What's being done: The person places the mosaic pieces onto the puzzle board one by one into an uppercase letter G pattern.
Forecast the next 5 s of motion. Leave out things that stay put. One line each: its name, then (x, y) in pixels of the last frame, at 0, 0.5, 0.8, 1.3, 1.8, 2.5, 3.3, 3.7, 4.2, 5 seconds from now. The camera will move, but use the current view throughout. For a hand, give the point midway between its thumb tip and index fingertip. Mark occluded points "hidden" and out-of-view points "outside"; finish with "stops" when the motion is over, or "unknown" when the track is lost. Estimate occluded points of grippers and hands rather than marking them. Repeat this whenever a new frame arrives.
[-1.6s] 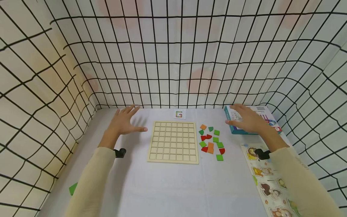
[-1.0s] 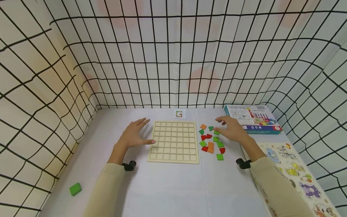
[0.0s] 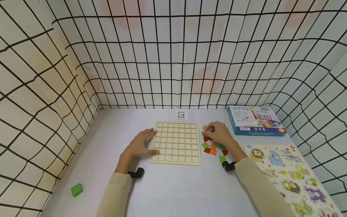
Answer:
dark green quarter-circle tile: (203, 133) (206, 131) (205, 131) (204, 131) (191, 128) (170, 130) (164, 130) stops
right hand: (207, 131) (206, 132) (208, 133) (208, 131) (194, 128) (173, 130) (168, 130) (169, 130) (181, 128) (211, 131)

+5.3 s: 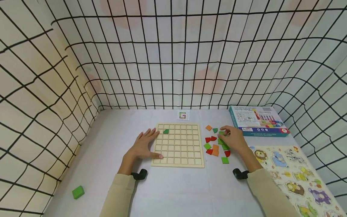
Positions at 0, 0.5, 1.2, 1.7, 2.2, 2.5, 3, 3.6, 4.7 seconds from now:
light green square tile: (221, 133) (221, 134) (217, 131) (200, 127) (180, 129) (174, 131) (171, 130) stops
right hand: (221, 133) (225, 134) (219, 131) (203, 128) (182, 129) (177, 131) (174, 131) (175, 130) (205, 127)

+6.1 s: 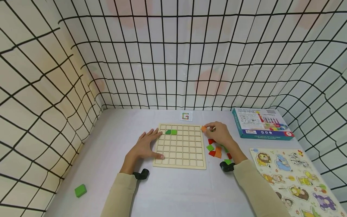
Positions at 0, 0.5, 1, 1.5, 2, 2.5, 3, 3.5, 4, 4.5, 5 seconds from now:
orange square tile: (204, 128) (192, 129) (181, 132) stops
right hand: (207, 129) (193, 130) (184, 132) (183, 131) (183, 131) (191, 129) (207, 129) (214, 131) (216, 133) (215, 131) (211, 131)

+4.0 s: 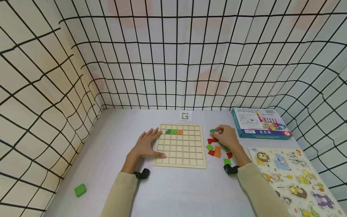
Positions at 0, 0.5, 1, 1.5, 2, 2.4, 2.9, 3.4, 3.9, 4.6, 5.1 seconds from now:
dark green quarter-circle tile: (213, 131) (212, 130) (208, 129) (198, 129) (189, 131) (188, 132) stops
right hand: (215, 132) (214, 131) (210, 130) (200, 130) (191, 131) (189, 132) (188, 132) (187, 132) (194, 132) (215, 136) (224, 142)

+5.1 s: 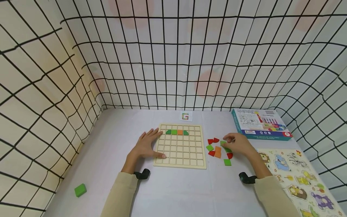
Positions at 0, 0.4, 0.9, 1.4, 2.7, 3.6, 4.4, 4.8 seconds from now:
light green square tile: (223, 143) (223, 143) (221, 141) (211, 136) (173, 135) (168, 137) stops
right hand: (224, 142) (225, 144) (224, 141) (214, 137) (176, 136) (171, 137) (175, 135) (187, 134)

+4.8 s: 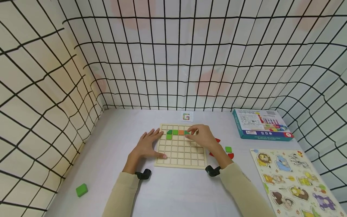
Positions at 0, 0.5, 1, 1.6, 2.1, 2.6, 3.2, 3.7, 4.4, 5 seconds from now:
orange square tile: (219, 149) (219, 149) (219, 149) (219, 147) (219, 147) (217, 144) (200, 139) (185, 139) (171, 142) (169, 142)
right hand: (189, 134) (207, 140) (220, 145) (222, 145) (222, 147) (219, 144) (202, 140) (187, 140) (174, 141) (171, 142)

